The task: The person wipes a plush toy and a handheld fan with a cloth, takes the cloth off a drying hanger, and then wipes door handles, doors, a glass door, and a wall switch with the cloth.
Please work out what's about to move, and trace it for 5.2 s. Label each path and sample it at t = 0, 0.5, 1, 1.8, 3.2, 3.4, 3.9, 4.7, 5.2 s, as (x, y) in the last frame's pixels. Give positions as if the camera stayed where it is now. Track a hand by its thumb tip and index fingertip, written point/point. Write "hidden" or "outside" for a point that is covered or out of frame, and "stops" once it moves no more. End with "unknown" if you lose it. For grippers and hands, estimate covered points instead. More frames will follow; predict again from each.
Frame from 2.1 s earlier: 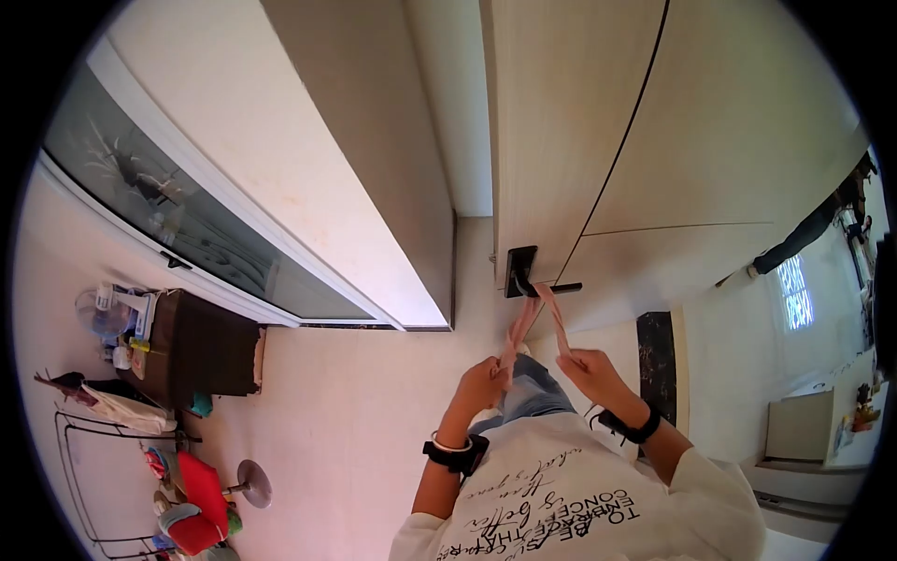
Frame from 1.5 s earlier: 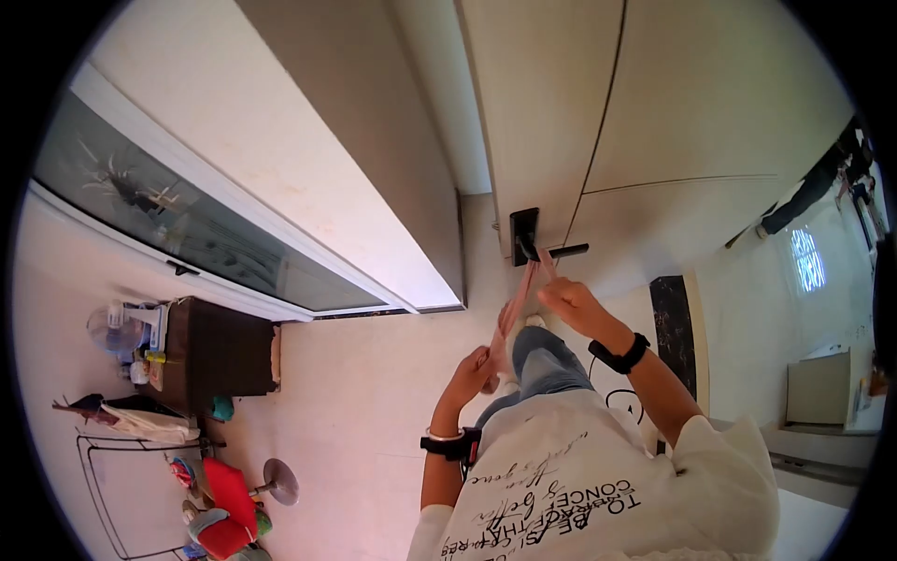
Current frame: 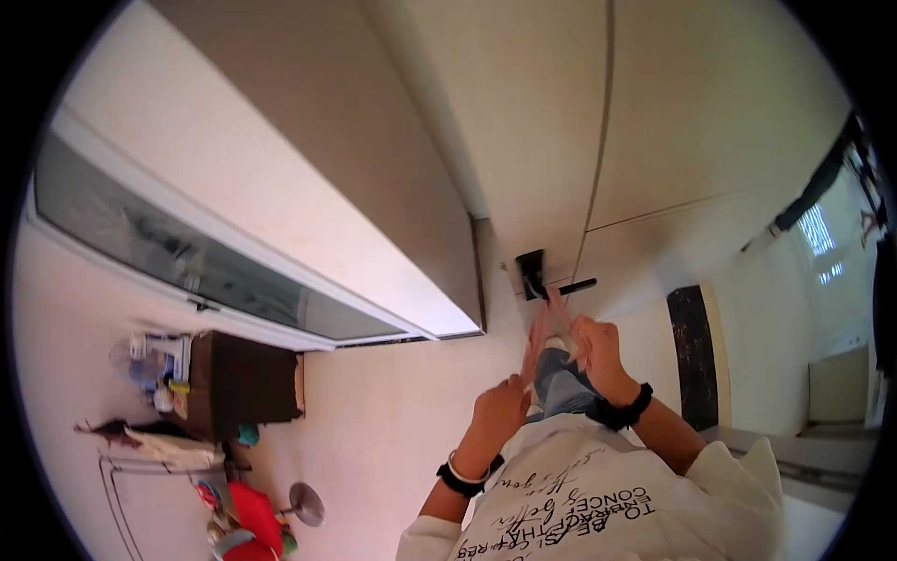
pink cloth: (544, 323) (555, 296) (528, 300) (532, 288) (572, 369) (548, 332) (526, 334) (537, 326) (693, 233)
light wooden door with black handle: (624, 154) (609, 116) (576, 119) (588, 112) (644, 176) (644, 176) (644, 176) (588, 64) (643, 38)
left hand: (529, 389)/(516, 392) (531, 293)/(522, 305) (524, 312)/(513, 320) (500, 301)/(494, 310) (530, 384)/(518, 388) (508, 368)/(501, 374) (506, 389)/(499, 395) (497, 321)/(484, 306) (490, 233)/(452, 224)
right hand: (586, 317)/(589, 341) (585, 332)/(594, 345) (566, 289)/(567, 291) (562, 300)/(572, 306) (627, 345)/(623, 359) (591, 281)/(594, 295) (537, 306)/(552, 293) (548, 324)/(556, 318) (688, 232)/(684, 243)

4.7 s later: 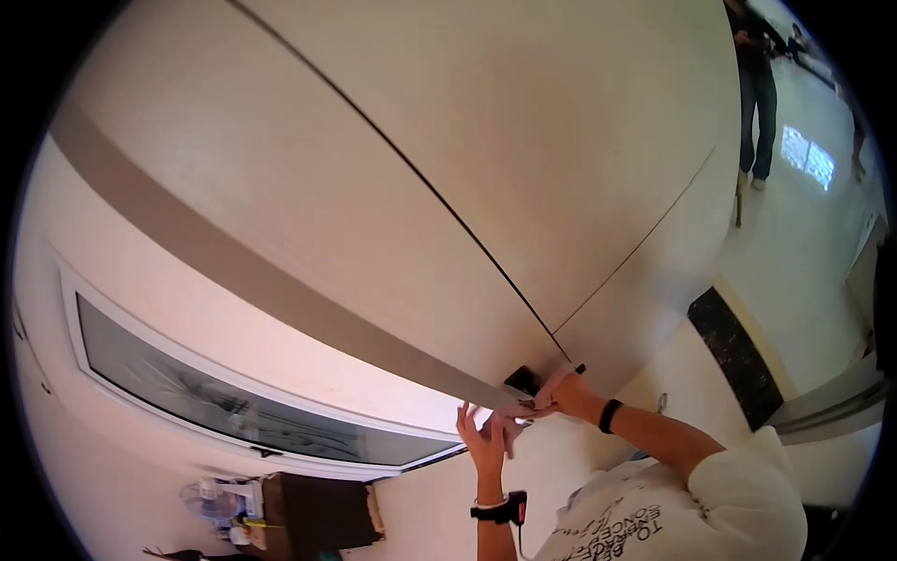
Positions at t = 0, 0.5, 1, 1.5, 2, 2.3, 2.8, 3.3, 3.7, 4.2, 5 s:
pink cloth: (533, 407) (628, 273) (596, 221) (614, 267) (649, 269) (640, 309) (669, 308) (676, 332) (682, 331) (683, 334) (653, 414)
light wooden door with black handle: (476, 189) (499, 145) (494, 122) (510, 147) (510, 173) (535, 156) (543, 174) (553, 217) (558, 224) (563, 225) (558, 242)
left hand: (496, 414)/(482, 406) (451, 357)/(431, 355) (409, 357)/(405, 344) (428, 362)/(427, 350) (440, 387)/(441, 375) (457, 389)/(459, 380) (483, 431)/(486, 422) (497, 466)/(502, 461) (499, 480)/(507, 475) (502, 493)/(512, 490) (483, 555)/(499, 550)
right hand: (544, 401)/(550, 394) (623, 275)/(623, 287) (598, 206)/(599, 205) (594, 294)/(596, 291) (643, 271)/(638, 276) (633, 321)/(631, 322) (668, 327)/(667, 330) (670, 347)/(670, 346) (670, 351)/(667, 333) (671, 353)/(670, 336) (646, 438)/(665, 444)

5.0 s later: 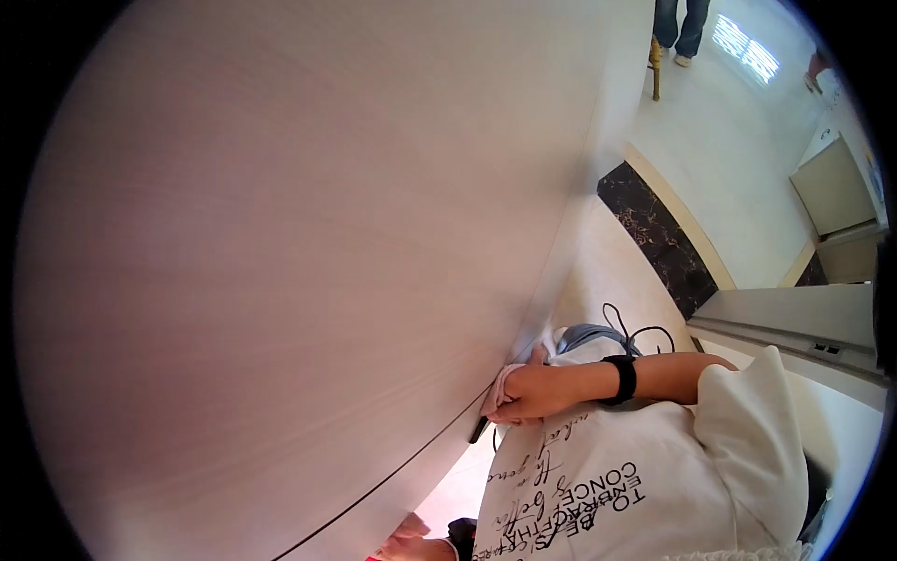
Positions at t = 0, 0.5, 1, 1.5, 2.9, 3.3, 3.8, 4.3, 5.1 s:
pink cloth: (505, 384) (490, 404) (532, 367) (508, 386) (459, 454) (457, 440) (470, 403) (430, 480) (491, 381)
light wooden door with black handle: (315, 245) (321, 271) (326, 265) (342, 276) (301, 282) (298, 306) (319, 303) (309, 349) (318, 299)
left hand: (389, 511)/(407, 501) (478, 496)/(468, 459) (513, 437)/(507, 404) (496, 422)/(495, 398) (432, 490)/(436, 485) (417, 480)/(423, 478) (388, 459)/(392, 469) (379, 542)/(389, 547) (415, 437)/(415, 439)
right hand: (494, 415)/(523, 416) (495, 433)/(516, 430) (547, 361)/(552, 348) (515, 377)/(519, 373) (469, 429)/(481, 419) (483, 338)/(493, 345) (553, 319)/(557, 333) (481, 378)/(491, 382) (586, 309)/(579, 326)

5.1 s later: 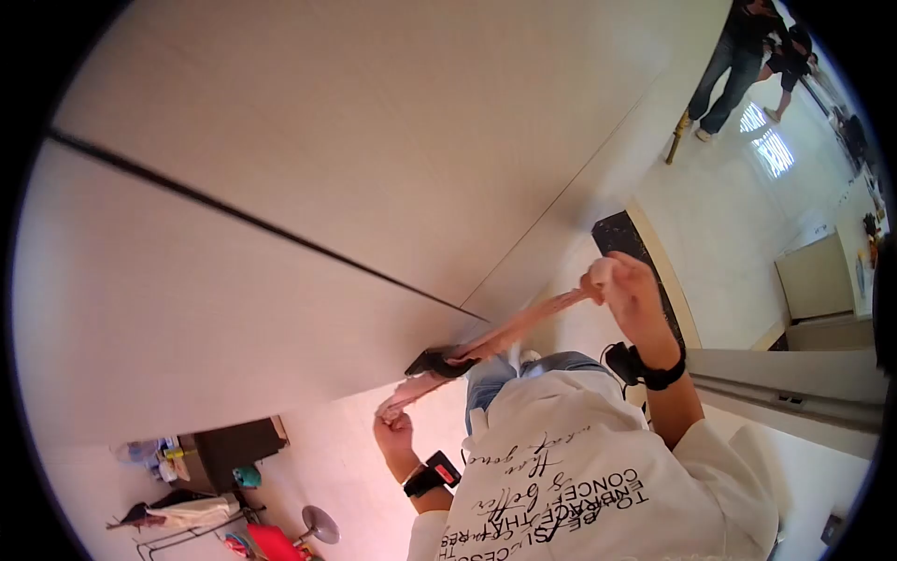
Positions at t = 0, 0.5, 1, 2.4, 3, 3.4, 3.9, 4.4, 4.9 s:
pink cloth: (491, 344) (419, 403) (496, 348) (503, 367) (408, 446) (426, 418) (328, 496) (263, 532) (200, 426)
light wooden door with black handle: (385, 182) (369, 215) (374, 193) (372, 246) (374, 240) (395, 145) (429, 303) hidden hidden
left hand: (381, 405)/(382, 405) (346, 461)/(350, 471) (380, 389)/(382, 397) (370, 416)/(373, 424) (363, 516)/(367, 519) (348, 400)/(357, 403) (305, 520)/(306, 520) (263, 499)/(265, 493) (200, 431)/(201, 429)
right hand: (616, 266)/(603, 284) (502, 353)/(506, 370) (600, 359)/(583, 362) (689, 293)/(670, 313) (463, 357)/(465, 365) (564, 365)/(555, 376) (397, 464)/(395, 458) (276, 490)/(264, 481) (196, 415)/(195, 412)

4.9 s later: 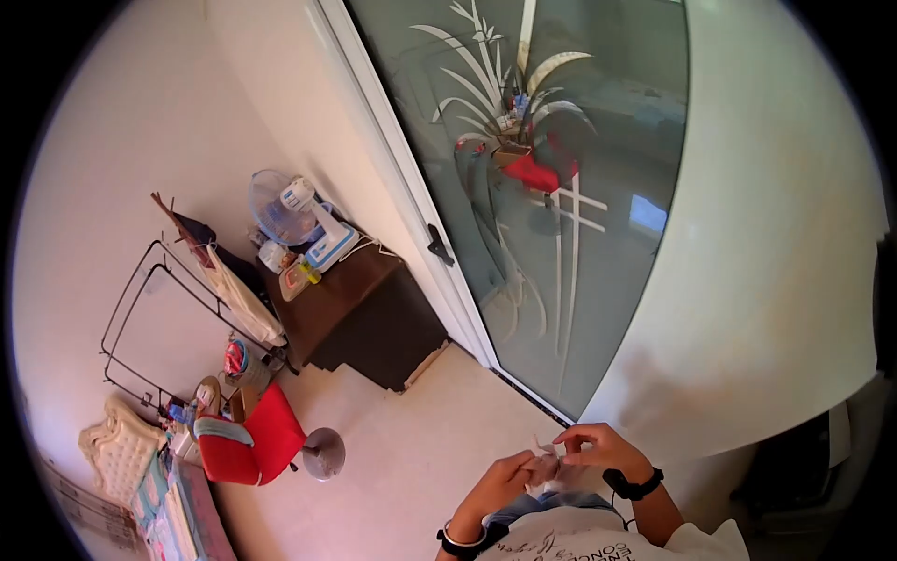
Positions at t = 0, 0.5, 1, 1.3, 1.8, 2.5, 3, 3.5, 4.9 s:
pink cloth: (544, 468) (527, 309) (542, 214) (545, 219) (595, 268) (584, 258) (623, 261) (627, 279) (567, 258)
left hand: (528, 466)/(536, 467) (499, 319)/(503, 318) (464, 262)/(467, 255) (463, 268)/(464, 267) (466, 271)/(467, 269) (461, 265)/(459, 267) (465, 256)/(464, 257) (471, 250)/(469, 249) (480, 247)/(479, 249)
right hand: (565, 458)/(554, 441) (560, 316)/(550, 301) (541, 241)/(532, 215) (545, 243)/(536, 216) (618, 270)/(644, 251) (572, 252)/(588, 241) (600, 256)/(632, 251) (596, 282)/(650, 271) (548, 272)/(543, 249)

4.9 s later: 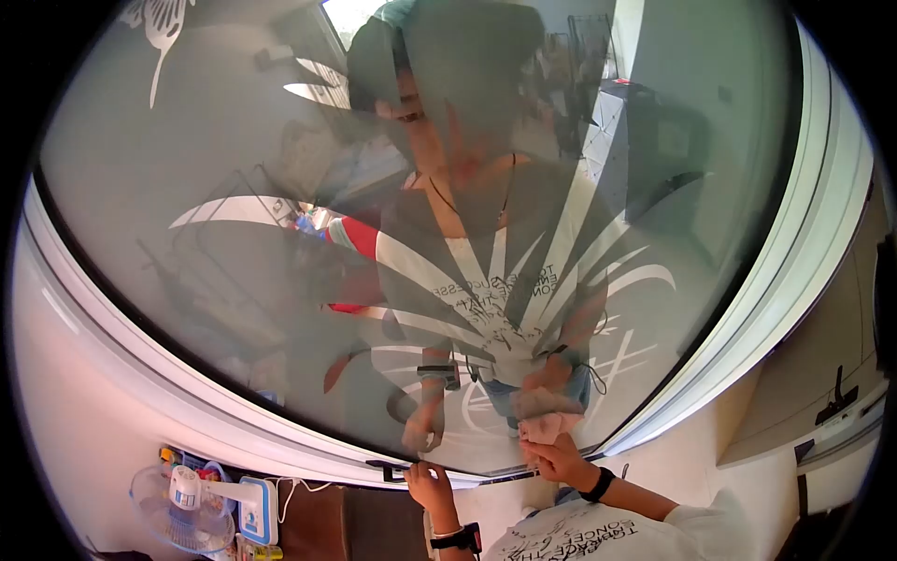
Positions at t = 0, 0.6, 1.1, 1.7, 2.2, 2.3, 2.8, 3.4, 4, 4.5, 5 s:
pink cloth: (548, 428) (395, 473) (427, 509) (423, 501) (431, 512) (443, 507) (632, 394) (502, 434) (650, 398) (498, 460) (468, 471)
left hand: (429, 464)/(429, 466) (460, 501)/(466, 496) (428, 539)/(434, 538) (405, 513)/(411, 512) (418, 530)/(423, 532) (420, 524)/(425, 525) (402, 468)/(413, 467) (408, 467)/(411, 462) (410, 466)/(422, 469) (409, 467)/(427, 466) (411, 465)/(429, 465)
right hand: (540, 452)/(524, 443) (411, 480)/(389, 475) (402, 480)/(401, 474) (414, 479)/(418, 472) (428, 479)/(431, 474) (447, 475)/(450, 473) (667, 385)/(660, 367) (520, 436)/(515, 418) (692, 369)/(699, 344) (508, 458)/(486, 444) (512, 472)/(484, 450)

